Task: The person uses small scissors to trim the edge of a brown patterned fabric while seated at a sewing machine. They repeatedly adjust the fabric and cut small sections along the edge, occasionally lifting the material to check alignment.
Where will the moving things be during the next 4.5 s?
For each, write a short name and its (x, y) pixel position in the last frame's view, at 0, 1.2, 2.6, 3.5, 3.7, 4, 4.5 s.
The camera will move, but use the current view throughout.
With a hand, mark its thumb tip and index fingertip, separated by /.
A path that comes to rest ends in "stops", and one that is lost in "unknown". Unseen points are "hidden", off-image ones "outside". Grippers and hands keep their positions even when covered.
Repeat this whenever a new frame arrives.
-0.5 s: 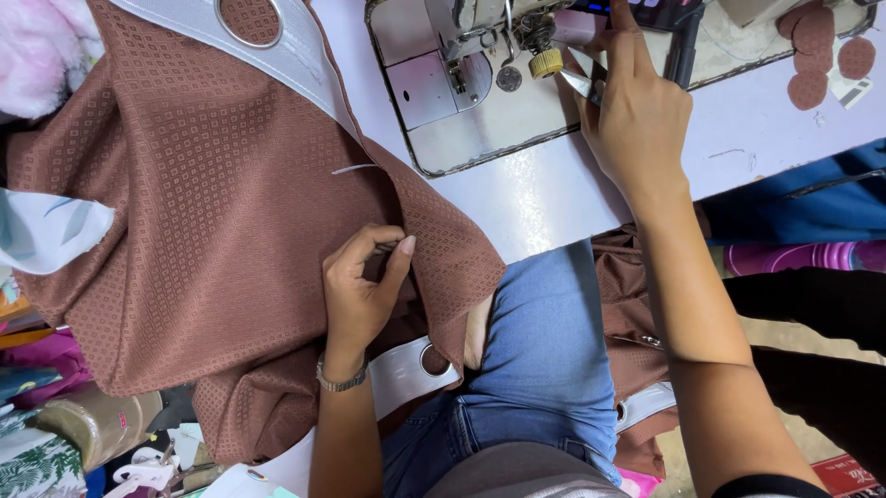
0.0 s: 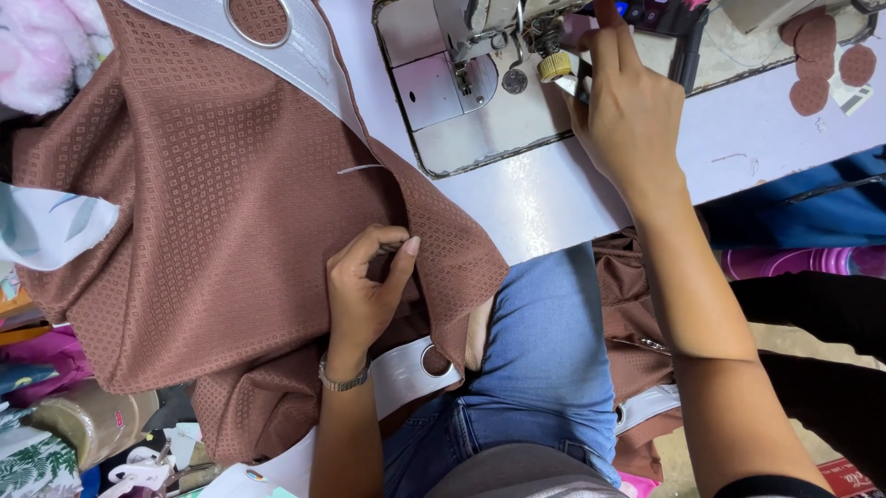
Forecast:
small thread snips with blue handle: (579, 83) (645, 96) (460, 267) (496, 281) (475, 282) (469, 283) (483, 282)
brown patterned curtain fabric with white eyelet strip: (255, 208) (256, 207) (231, 259) (236, 269) stops
left hand: (413, 243)/(413, 247) (416, 243)/(415, 246) (403, 263)/(415, 262) (419, 264)/(428, 261) (415, 267)/(424, 265) stops
right hand: (556, 81)/(588, 51) (643, 109)/(667, 82) (409, 275)/(432, 257) (457, 277)/(487, 259) (445, 286)/(474, 277) (439, 285)/(470, 277) (430, 279)/(453, 264)

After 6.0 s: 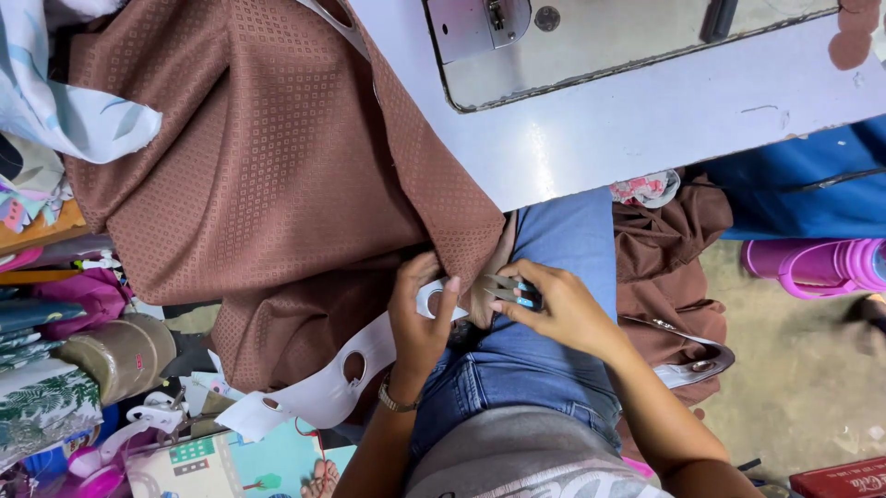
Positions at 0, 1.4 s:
brown patterned curtain fabric with white eyelet strip: (291, 180) (284, 224)
left hand: (454, 279)/(435, 252) (455, 305)/(455, 283)
right hand: (500, 309)/(500, 277) (471, 302)/(478, 274)

